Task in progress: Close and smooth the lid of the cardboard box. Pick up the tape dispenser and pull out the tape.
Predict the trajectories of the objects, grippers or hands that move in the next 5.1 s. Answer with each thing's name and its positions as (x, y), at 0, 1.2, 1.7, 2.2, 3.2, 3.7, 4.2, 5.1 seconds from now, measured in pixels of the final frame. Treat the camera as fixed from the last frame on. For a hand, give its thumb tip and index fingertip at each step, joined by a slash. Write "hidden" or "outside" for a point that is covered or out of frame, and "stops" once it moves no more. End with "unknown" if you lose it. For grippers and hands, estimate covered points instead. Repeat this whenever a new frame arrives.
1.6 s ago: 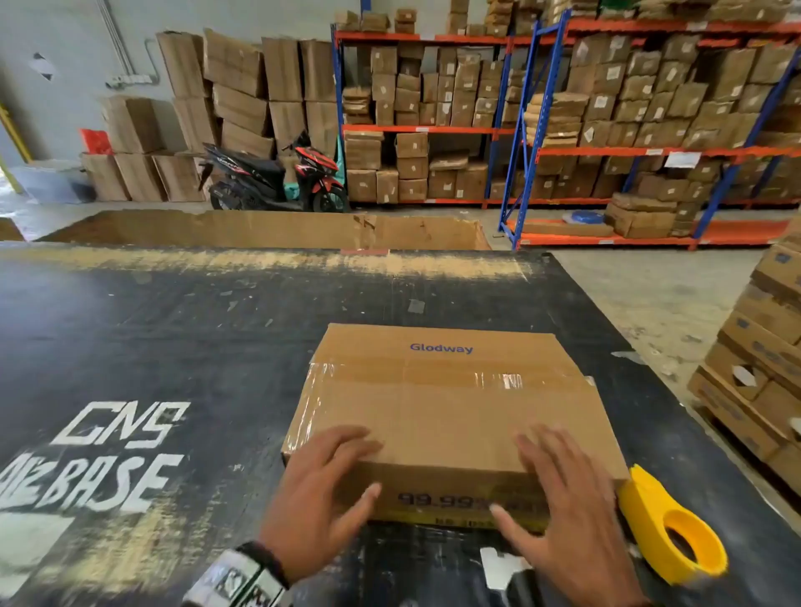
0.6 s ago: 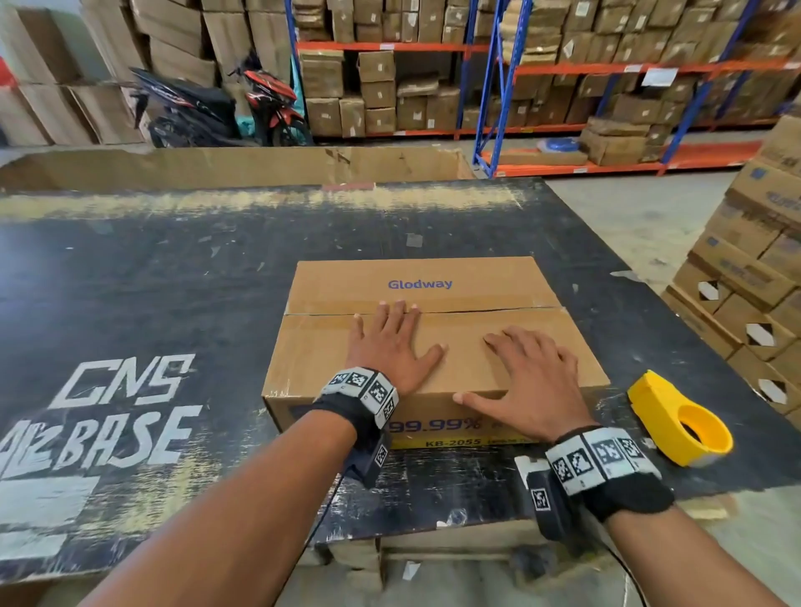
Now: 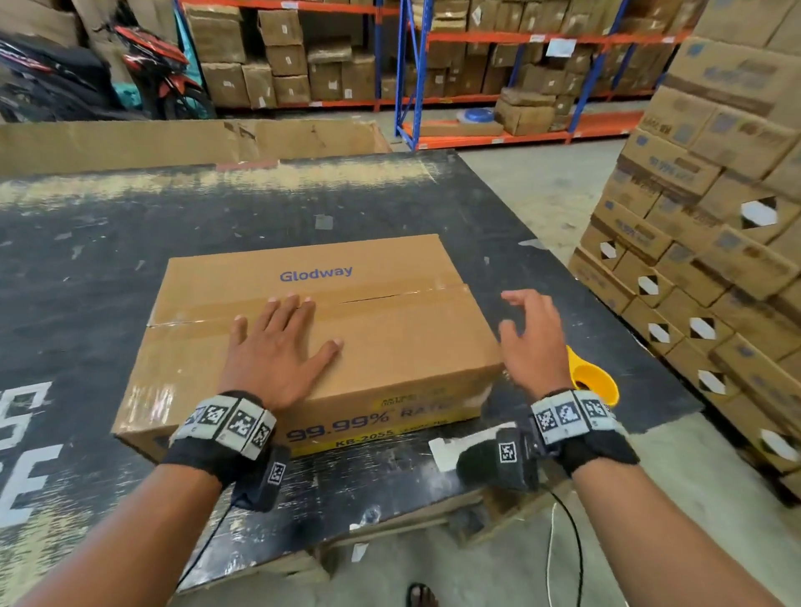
yellow tape dispenser with clear tape: (586, 375) (477, 219) (328, 258) (248, 261) (219, 267) (228, 264) (219, 267) (224, 263)
left hand: (337, 335)/(312, 297) (369, 332)/(339, 290) (312, 339)/(296, 312) (193, 277)/(205, 261) (179, 269)/(202, 271) (196, 283)/(207, 258) (176, 265)/(184, 265) (168, 251)/(193, 250)
right hand: (505, 322)/(503, 298) (482, 209)/(479, 228) (333, 278)/(325, 243) (260, 284)/(256, 244) (231, 283)/(232, 247) (232, 273)/(237, 245) (228, 285)/(232, 248) (243, 294)/(238, 260)

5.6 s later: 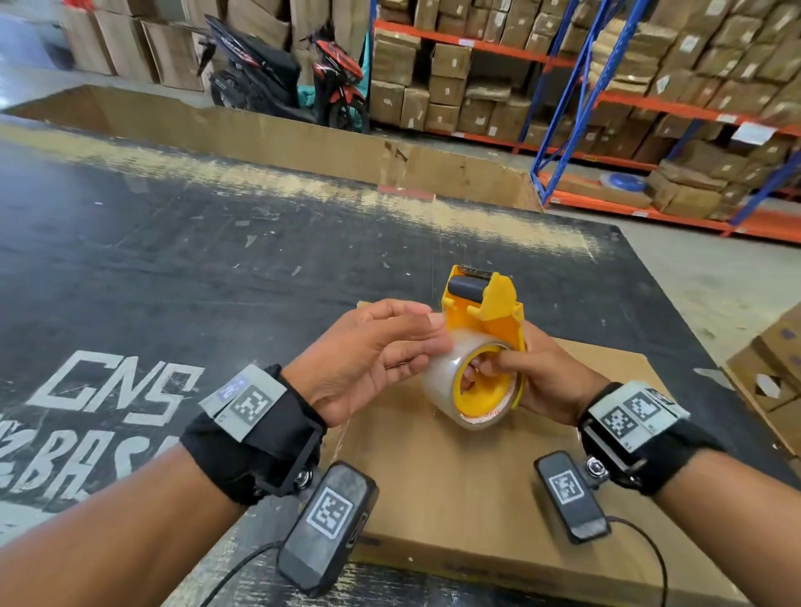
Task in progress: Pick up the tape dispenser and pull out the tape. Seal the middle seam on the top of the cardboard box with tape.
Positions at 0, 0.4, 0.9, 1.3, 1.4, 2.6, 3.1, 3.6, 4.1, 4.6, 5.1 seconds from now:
yellow tape dispenser with clear tape: (478, 350) (481, 340) (487, 356) (487, 362) (488, 362) (447, 377) (441, 379) stops
left hand: (437, 319)/(434, 309) (429, 339)/(419, 316) (424, 354)/(424, 329) (420, 358)/(409, 337) (420, 355)/(408, 338) (321, 360)/(313, 339) (322, 376)/(316, 359) (320, 353)/(327, 334) (320, 378)/(326, 346) (320, 375)/(332, 347) (313, 387)/(330, 367)
right hand: (480, 372)/(463, 348) (480, 360)/(472, 319) (485, 412)/(474, 320) (485, 416)/(475, 315) (485, 417)/(475, 317) (442, 398)/(423, 338) (432, 401)/(413, 338) (437, 402)/(420, 335) (443, 409)/(426, 338) (440, 408)/(421, 336) (432, 397)/(413, 336)

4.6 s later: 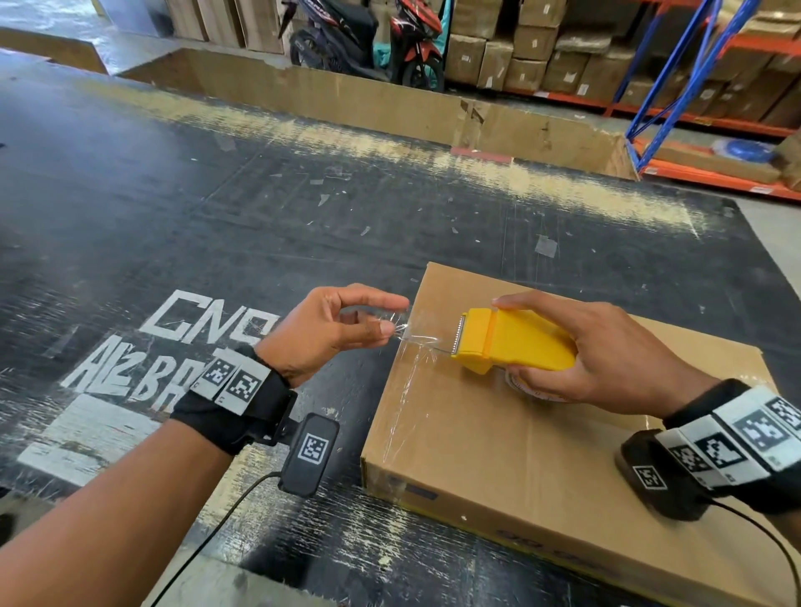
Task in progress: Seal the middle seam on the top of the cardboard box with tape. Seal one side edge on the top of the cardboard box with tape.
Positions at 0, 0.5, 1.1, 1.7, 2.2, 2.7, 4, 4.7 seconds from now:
yellow tape dispenser with clear tape: (517, 345) (512, 342) (511, 343) outside outside outside outside outside
left hand: (390, 328)/(402, 302) (380, 341)/(396, 325) (385, 342)/(394, 307) (430, 382)/(440, 315) (684, 488)/(628, 383) (709, 505)/(643, 388) outside (796, 293)/outside
right hand: (512, 374)/(497, 299) (504, 362)/(487, 298) (500, 368)/(484, 300) outside/(749, 383) outside/(747, 375) outside outside outside

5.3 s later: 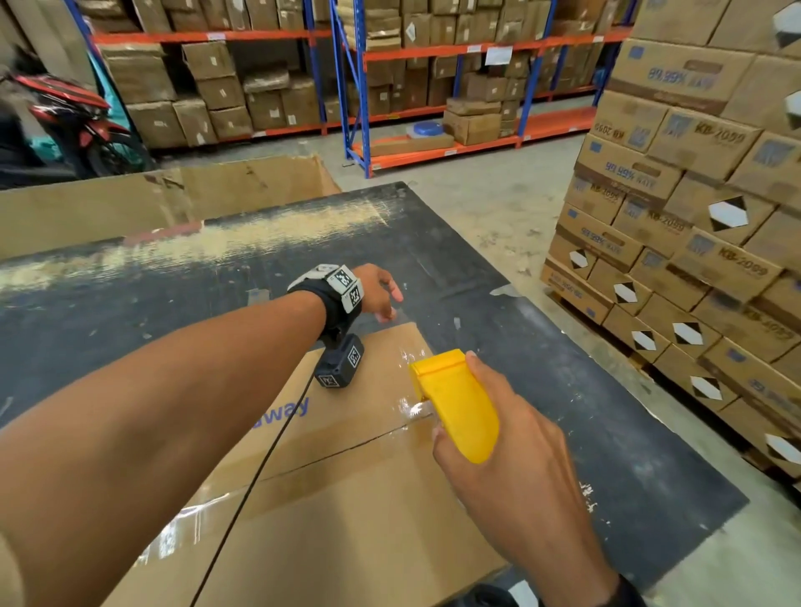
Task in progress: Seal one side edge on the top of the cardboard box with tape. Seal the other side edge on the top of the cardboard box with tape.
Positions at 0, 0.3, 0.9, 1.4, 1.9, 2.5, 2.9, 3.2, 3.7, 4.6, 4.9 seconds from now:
yellow tape dispenser with clear tape: (457, 403) (455, 405) (500, 478) outside outside outside outside hidden outside outside outside
left hand: (393, 318)/(400, 306) (404, 321)/(405, 304) (404, 386)/(418, 323) (406, 387)/(417, 327) outside/(563, 515) outside outside outside/(9, 391) (48, 391)/(77, 361) (15, 490)/(50, 478) outside/(35, 504)
right hand: (433, 428)/(475, 347) (431, 429)/(472, 347) (477, 494)/(509, 405) outside outside outside outside unknown

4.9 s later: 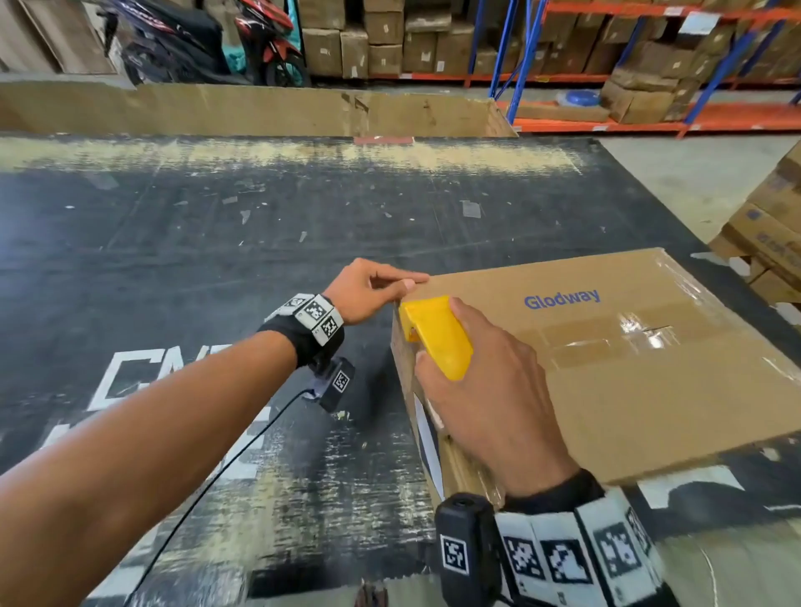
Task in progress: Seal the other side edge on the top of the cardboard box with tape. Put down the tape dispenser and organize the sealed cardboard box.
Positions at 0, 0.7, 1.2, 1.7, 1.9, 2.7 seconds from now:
yellow tape dispenser with clear tape: (437, 340) outside outside outside outside outside
left hand: (414, 283)/(426, 277) (415, 290)/(429, 287) (429, 295)/(437, 288) (487, 515)/(527, 450) (591, 537)/(596, 451) (767, 447)/outside
right hand: (421, 350)/(453, 293) outside outside outside outside outside

